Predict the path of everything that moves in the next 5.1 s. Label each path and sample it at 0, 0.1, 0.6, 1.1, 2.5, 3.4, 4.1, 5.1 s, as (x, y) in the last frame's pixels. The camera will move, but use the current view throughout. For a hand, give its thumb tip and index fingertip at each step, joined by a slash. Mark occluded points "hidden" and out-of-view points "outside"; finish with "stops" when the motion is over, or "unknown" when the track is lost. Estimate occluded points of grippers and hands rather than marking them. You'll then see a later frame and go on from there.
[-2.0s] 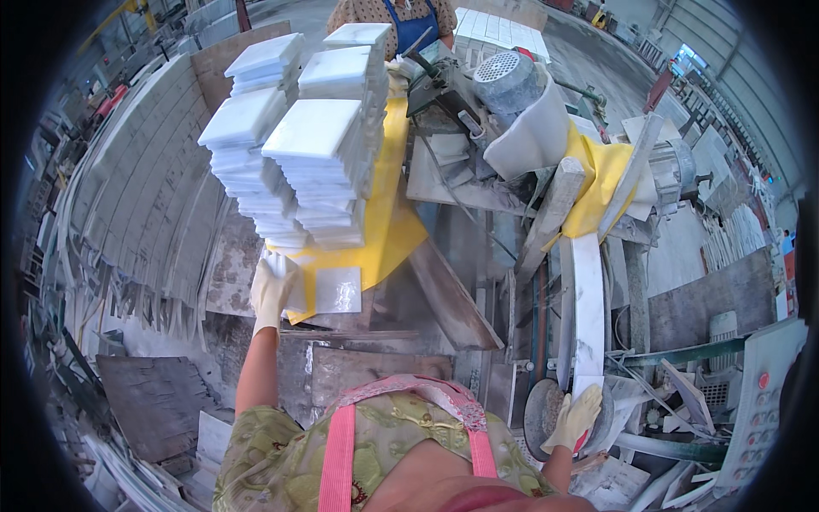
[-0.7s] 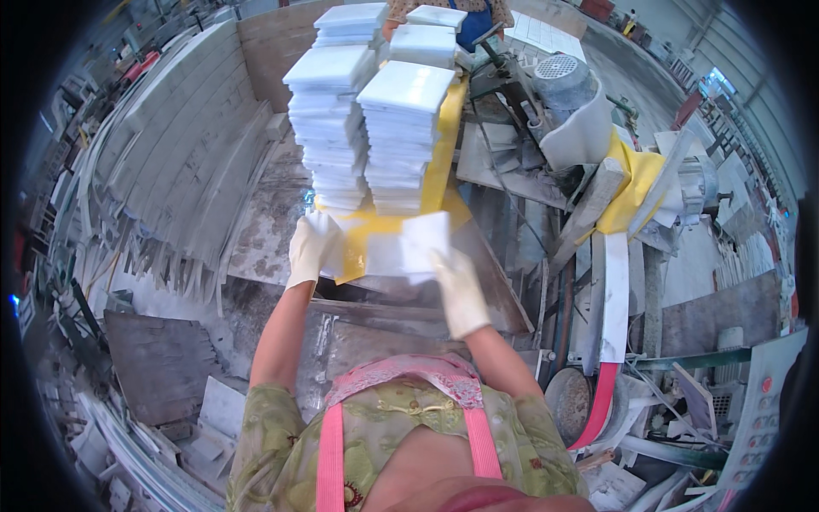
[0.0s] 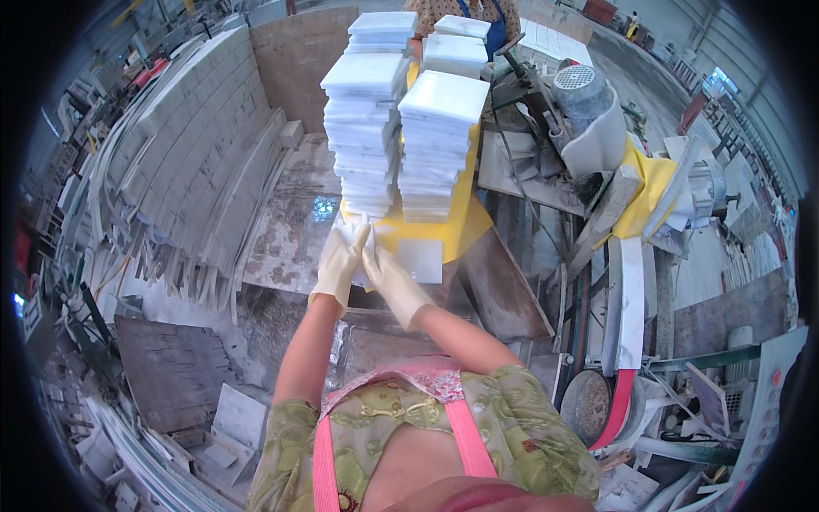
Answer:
left hand: (372, 235)/(348, 233) (375, 237)/(346, 230) (382, 242)/(338, 227) (377, 247)/(336, 229) (387, 257)/(334, 231) (355, 253)/(319, 228) (347, 250)/(314, 224) (346, 258)/(308, 230)
right hand: (366, 254)/(364, 255) (373, 254)/(366, 250) (355, 214)/(360, 222) (354, 229)/(350, 232) (354, 232)/(347, 228) (609, 380)/(637, 369) (611, 392)/(631, 377) (607, 369)/(631, 345)

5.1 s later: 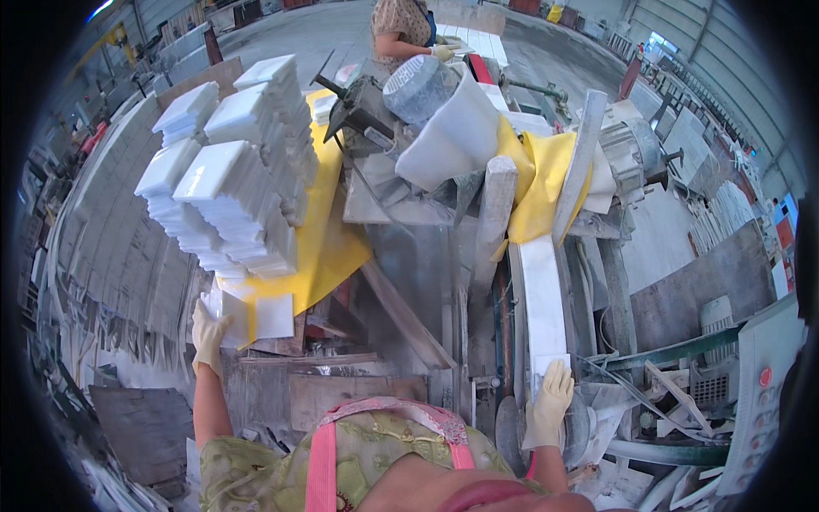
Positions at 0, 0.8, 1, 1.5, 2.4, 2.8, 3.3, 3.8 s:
square white marble tile: (552, 376) (403, 315) (283, 307) (255, 315) hidden hidden hidden hidden
left hand: (228, 319)/(197, 298) (234, 310)/(217, 296) (237, 308)/(216, 292) (240, 309)/(217, 294) (248, 313)/(203, 297) (249, 314)/(205, 297) (248, 307)/(207, 293) (251, 305)/(210, 296)
right hand: (532, 392)/(557, 363) (407, 317)/(414, 309) (283, 312)/(296, 302) (263, 302)/(249, 301) (286, 340)/(277, 294) (303, 325)/(288, 290) (301, 306)/(291, 295) (290, 332)/(284, 289)

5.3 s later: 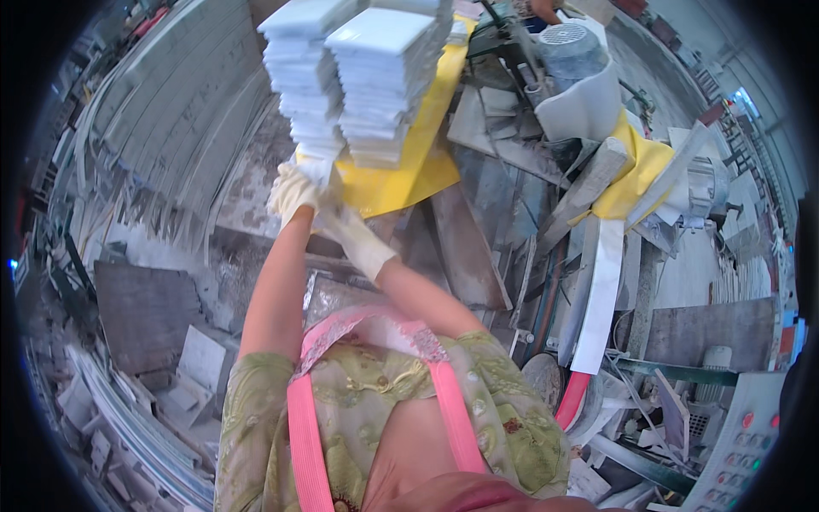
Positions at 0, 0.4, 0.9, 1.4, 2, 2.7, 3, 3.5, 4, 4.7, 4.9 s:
bundle of white marble tiles: (314, 175) (323, 193) (320, 189) (318, 195) (311, 192) (321, 190) (321, 188) (341, 186) (313, 193) (155, 146) (134, 116)
left hand: (329, 188)/(285, 172) (325, 210)/(311, 154) (327, 196)/(292, 149) (284, 198)/(286, 189) (288, 201)/(286, 189) (320, 220)/(297, 161) (325, 218)/(303, 164) (351, 210)/(327, 164) (327, 228)/(311, 166) (156, 160)/(163, 131) (130, 127)/(140, 101)
right hand: (320, 205)/(318, 199) (329, 223)/(324, 211) (349, 161)/(343, 162) (379, 154)/(352, 153) (365, 166)/(348, 147) (329, 171)/(324, 164) (331, 175)/(326, 164) (377, 163)/(368, 162) (346, 196)/(356, 184) (162, 172)/(170, 135) (138, 136)/(146, 100)

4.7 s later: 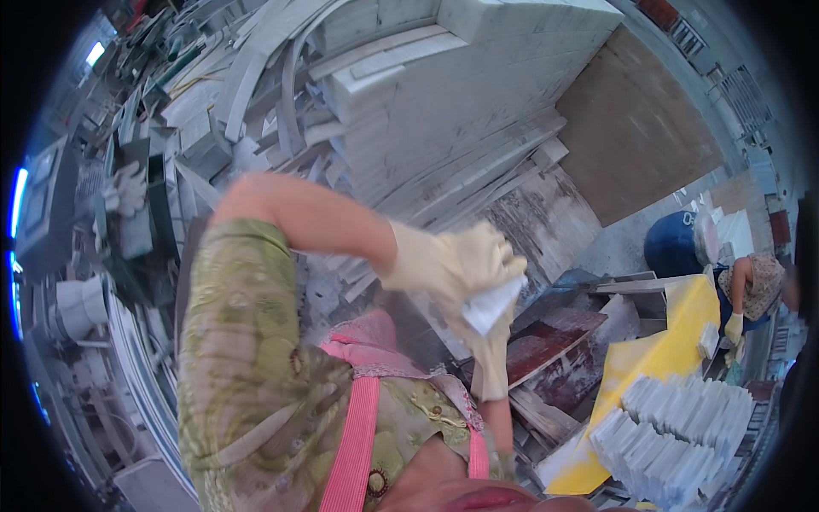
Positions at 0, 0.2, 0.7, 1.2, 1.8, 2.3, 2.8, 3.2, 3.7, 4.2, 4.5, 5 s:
bundle of white marble tiles: (488, 300) (466, 149) (446, 20) (435, 20) (430, 10) stops
left hand: (467, 312)/(509, 272) (431, 149)/(488, 123) (412, 26)/(490, 15) (416, 22)/(486, 10) (346, 16)/outside (366, 85)/(380, 46) (396, 33)/(397, 13) (402, 69)/(404, 44) (398, 61)/(405, 46) (400, 66)/(404, 55) stops
right hand: (442, 298)/(493, 253) (425, 166)/(491, 125) (421, 56)/(495, 32) (420, 53)/(491, 37) (429, 27)/(493, 41) (499, 10)/(506, 1) (514, 13)/(523, 7) outside outside (514, 22)/(526, 29) outside outside

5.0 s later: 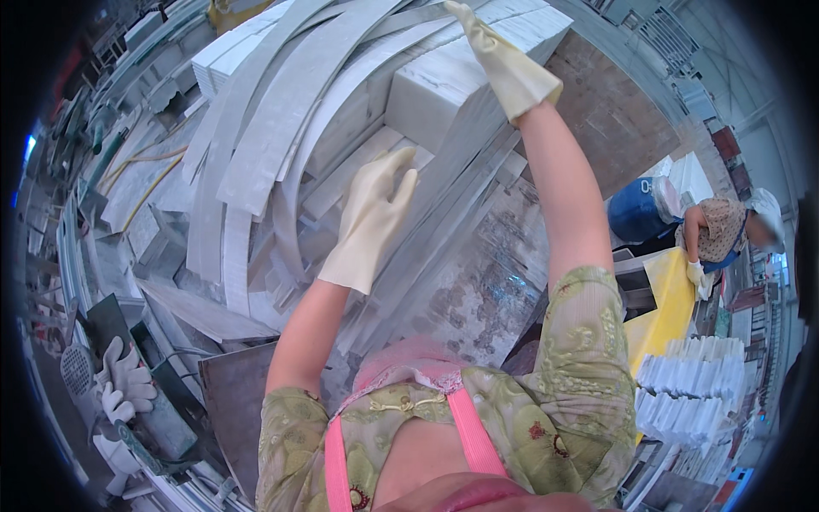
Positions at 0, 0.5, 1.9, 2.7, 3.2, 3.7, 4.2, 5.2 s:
small stack of white marble tiles: hidden hidden outside (620, 508) outside (646, 477) (636, 467) (647, 465)
left hand: (411, 176)/(405, 154) (391, 161)/(387, 141) (627, 497)/(620, 493) (642, 497)/(636, 492) (643, 489)/(636, 485) (651, 471)/(643, 472) (640, 459)/(631, 457) (652, 451)/(643, 452)
right hand: (455, 25)/(446, 8) (451, 289)/(455, 271) outside (607, 510)/(626, 509) outside/(634, 509) (626, 479)/(656, 462) (620, 471)/(650, 453) (629, 467)/(661, 450)

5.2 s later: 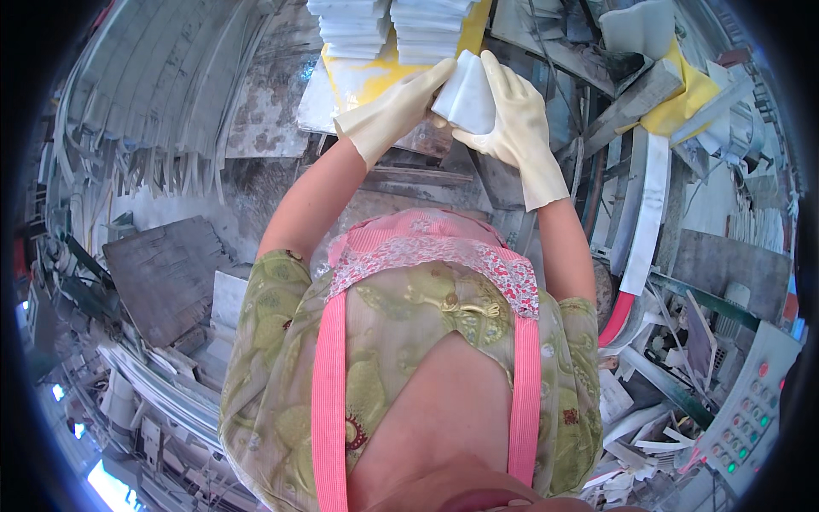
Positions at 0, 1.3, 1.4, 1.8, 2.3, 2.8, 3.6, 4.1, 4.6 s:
small stack of white marble tiles: (470, 95) (428, 93) (426, 91) (438, 80) (451, 75) (532, 10) outside outside outside
square white marble tile: hidden hidden hidden (397, 78) (405, 79) (403, 81) (369, 64) (354, 42) (359, 41)
left hand: (451, 63)/(463, 86) (387, 94)/(412, 84) (389, 99)/(414, 84) (405, 78)/(416, 80) (406, 79)/(419, 81) (366, 76)/(387, 73) (353, 83)/(370, 67) (355, 77)/(362, 41) (357, 74)/(364, 41)
right hand: (459, 129)/(486, 54) (454, 100)/(455, 51) (456, 89)/(452, 48) (462, 78)/(459, 97) (487, 67)/(476, 83) (582, 36)/(553, 38) outside outside outside

